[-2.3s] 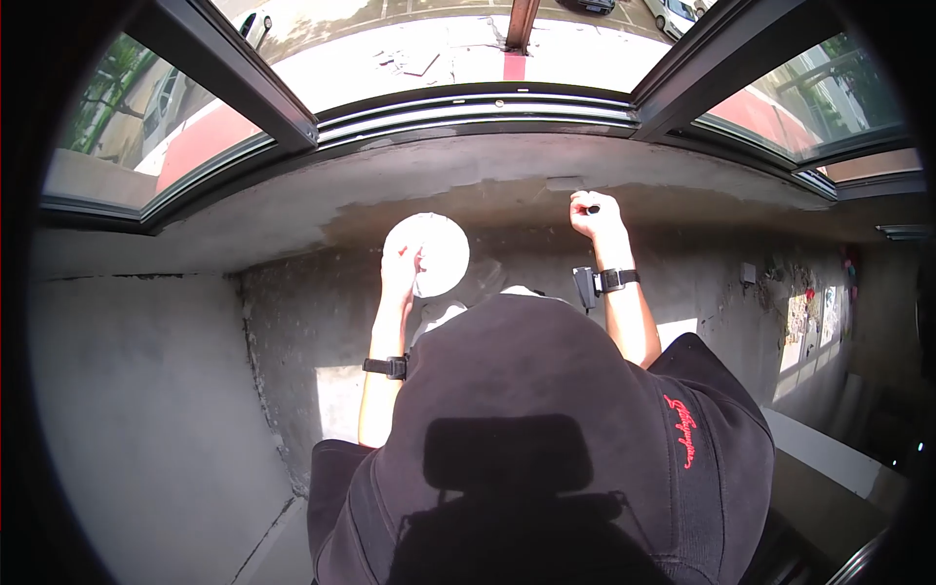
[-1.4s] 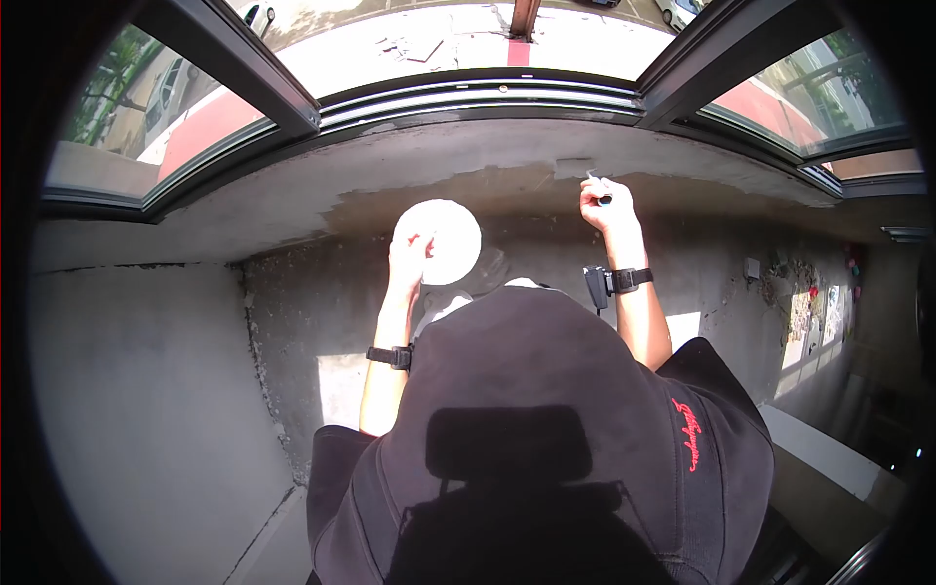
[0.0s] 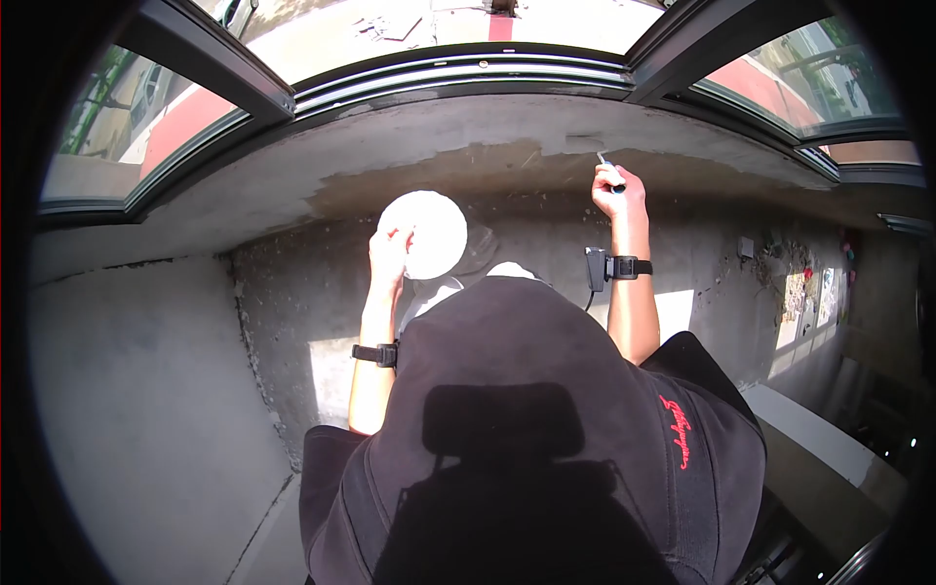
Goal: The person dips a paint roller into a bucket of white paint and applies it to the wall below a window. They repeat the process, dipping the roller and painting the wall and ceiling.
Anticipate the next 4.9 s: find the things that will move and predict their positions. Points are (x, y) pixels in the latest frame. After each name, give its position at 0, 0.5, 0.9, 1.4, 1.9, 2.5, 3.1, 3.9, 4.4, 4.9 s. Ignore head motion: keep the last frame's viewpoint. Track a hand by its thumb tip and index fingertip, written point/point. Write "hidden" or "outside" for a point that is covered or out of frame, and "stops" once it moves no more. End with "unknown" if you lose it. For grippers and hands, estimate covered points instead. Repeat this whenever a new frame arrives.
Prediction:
white paint bucket: (424, 234) (426, 235) (437, 229) (444, 225) (440, 239) (433, 239) (434, 233) (416, 245) (411, 254) (400, 257)
small paint roller with blue handle: (603, 159) (596, 162) (617, 164) (631, 159) (579, 168) (604, 153) (525, 216) (464, 256) (457, 257) (450, 264)
left hand: (409, 227)/(412, 229) (417, 228)/(420, 229) (423, 224)/(426, 225) (433, 219)/(435, 226) (427, 232)/(430, 234) (424, 232)/(427, 234) (420, 221)/(426, 223) (407, 222)/(411, 231) (405, 233)/(413, 241) (397, 233)/(403, 239)
right hand: (614, 165)/(617, 171) (604, 162)/(608, 164) (624, 162)/(625, 166) (640, 170)/(643, 179) (585, 166)/(584, 167) (619, 158)/(616, 161) (551, 250)/(555, 273) (491, 262)/(502, 251) (472, 265)/(488, 255) (476, 270)/(492, 262)

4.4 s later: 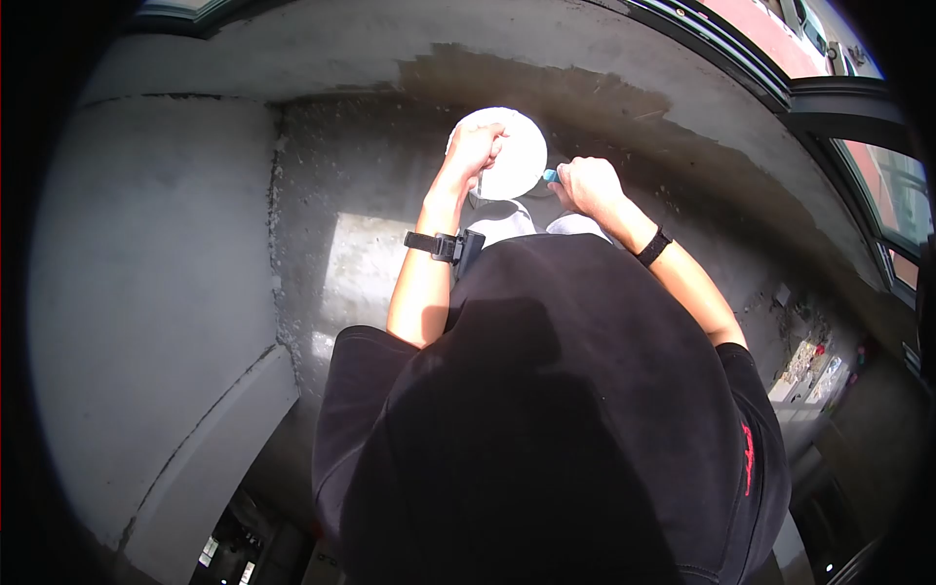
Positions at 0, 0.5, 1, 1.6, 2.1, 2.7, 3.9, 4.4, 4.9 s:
white paint bucket: (500, 152) (484, 151) (480, 141) (475, 145) (455, 145) (443, 148) (499, 144) (478, 139) (480, 140)
small paint roller with blue handle: (543, 174) (536, 178) (565, 173) (616, 129) (612, 114) (595, 105) (661, 159) (620, 132) (612, 124)
left hand: (502, 128)/(507, 140) (490, 125)/(494, 134) (469, 112)/(473, 120) (464, 119)/(468, 125) (441, 123)/(446, 126) (425, 123)/(429, 130) (485, 120)/(489, 128) (466, 117)/(472, 124) unknown
right hand: (555, 188)/(574, 185) (562, 195)/(581, 194) (600, 210)/(616, 208) (636, 165)/(652, 169) (627, 146)/(642, 147) (607, 140)/(621, 145) (645, 188)/(648, 200) (611, 167)/(619, 179) (614, 158)/(624, 169)

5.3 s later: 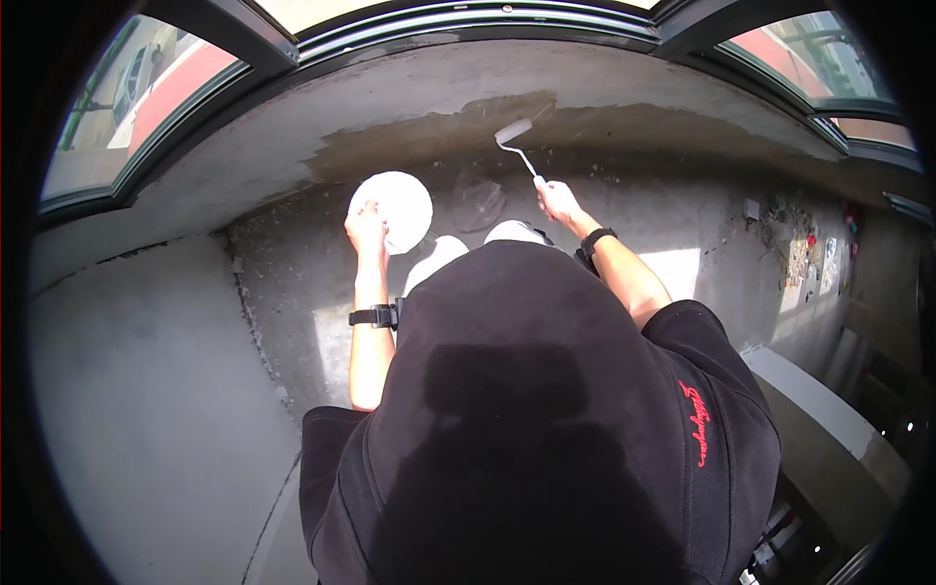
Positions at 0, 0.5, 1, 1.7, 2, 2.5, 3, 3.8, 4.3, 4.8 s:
white paint bucket: (392, 212) (393, 212) (389, 213) (378, 216) (385, 214) (383, 214) (380, 217) (409, 201) stops
small paint roller with blue handle: (524, 156) (492, 127) (496, 122) (473, 127) (474, 126) (440, 123) (442, 129) (538, 119) (520, 124) (545, 115)
left hand: (373, 199)/(378, 202) (372, 199)/(378, 204) (372, 204)/(377, 207) (371, 206)/(369, 203) (367, 209)/(367, 205) (368, 208)/(369, 205) (359, 221)/(358, 219) (391, 188)/(395, 195) stops
right hand: (535, 179)/(539, 198) (498, 140)/(498, 156) (502, 134)/(503, 151) (484, 136)/(484, 149) (484, 136)/(485, 151) (448, 136)/(448, 152) (448, 136)/(446, 146) (548, 133)/(549, 151) (524, 131)/(524, 144) (559, 131)/(556, 153)

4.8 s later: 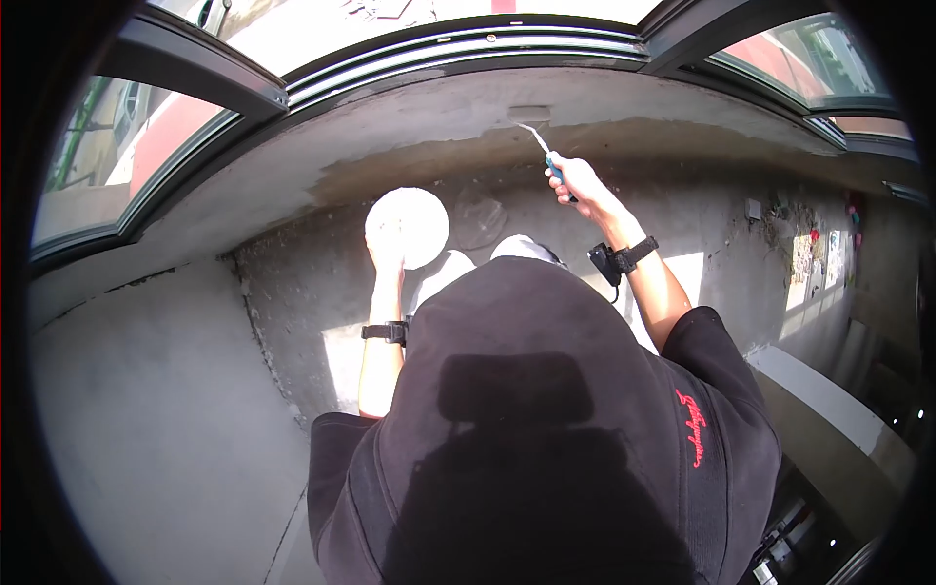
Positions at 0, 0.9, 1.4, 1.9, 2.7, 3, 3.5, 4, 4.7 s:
white paint bucket: (408, 228) (410, 223) (407, 231) (420, 224) (426, 231) (428, 238) (422, 238) stops
small paint roller with blue handle: (538, 139) (499, 153) (540, 165) (549, 153) (561, 150) (559, 148) (583, 148) (559, 150) (532, 164)
left hand: (390, 218)/(394, 224) (391, 213)/(395, 218) (387, 216)/(391, 221) (399, 213)/(404, 220) (404, 220)/(408, 229) (406, 225)/(410, 232) (398, 228)/(402, 236) (399, 225)/(402, 233) (396, 232)/(401, 243)
right hand: (553, 154)/(551, 176) (498, 158)/(497, 164) (550, 180)/(553, 199) (550, 169)/(549, 190) (563, 166)/(559, 188) (559, 157)/(557, 172) (588, 162)/(584, 181) (559, 156)/(558, 165) (533, 176)/(535, 190)

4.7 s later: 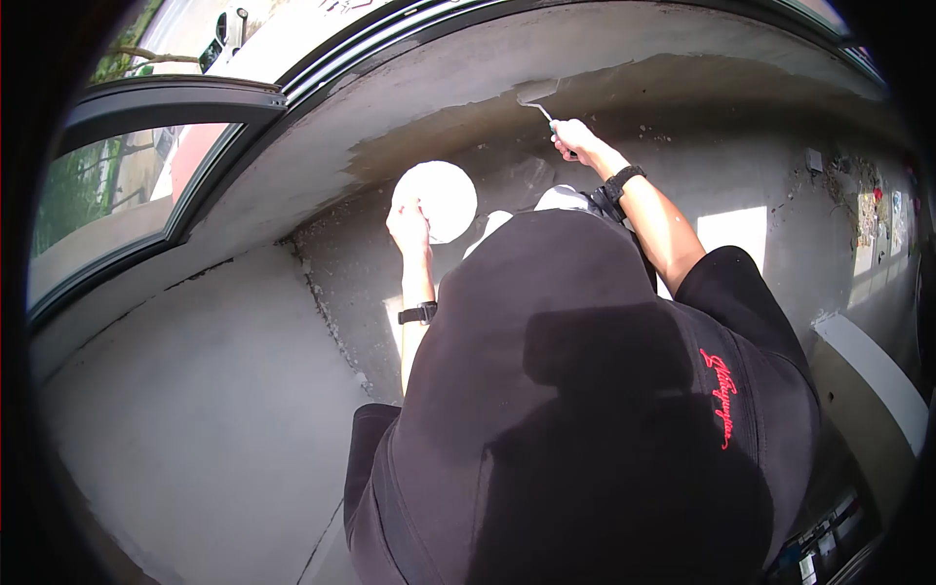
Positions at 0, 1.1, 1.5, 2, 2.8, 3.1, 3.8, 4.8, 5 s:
white paint bucket: (434, 202) (436, 211) (440, 212) (436, 211) (435, 227) (433, 215) (418, 226) (364, 238) (363, 231)
small paint roller with blue handle: (546, 113) (542, 105) (549, 103) (558, 100) (568, 104) (576, 100) (481, 153) (419, 225) (410, 223)
left hand: (411, 196)/(417, 205) (411, 207)/(418, 213) (417, 207)/(422, 214) (411, 210)/(418, 218) (411, 226)/(418, 232) (414, 218)/(418, 222) (403, 229)/(403, 223) (356, 227)/(361, 230) (356, 219)/(362, 222)
right hand: (550, 124)/(553, 138) (550, 110)/(547, 123) (559, 105)/(557, 117) (566, 111)/(564, 126) (578, 118)/(575, 132) (590, 115)/(590, 135) (511, 158)/(537, 155) (431, 229)/(449, 221) (427, 218)/(436, 212)

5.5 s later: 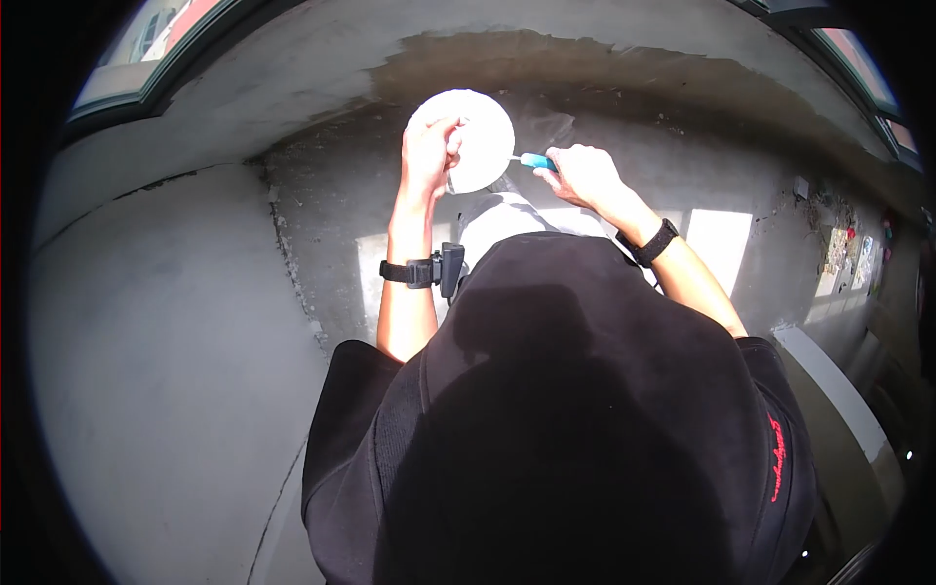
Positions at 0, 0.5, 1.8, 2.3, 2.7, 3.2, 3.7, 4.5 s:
white paint bucket: (462, 140) (474, 160) (424, 162) (396, 169) (431, 195) (502, 161) (525, 128) (530, 140)
small paint roller with blue handle: (516, 158) (536, 186) (559, 165) (594, 38) (582, 24) (569, 19) (621, 27) (643, 45)
left hand: (455, 117)/(463, 124) (454, 130)/(457, 137) (415, 120)/(424, 131) (384, 140)/(393, 146) (411, 187)/(419, 192) (466, 169)/(476, 173) (490, 129)/(500, 132) (494, 142)/(506, 147)
right hand: (542, 171)/(557, 164) (571, 209)/(585, 199) (620, 208)/(629, 190) (631, 67)/(642, 61) (619, 55)/(625, 46) (604, 54)/(613, 48) (653, 64)/(661, 66) (661, 73)/(670, 80)

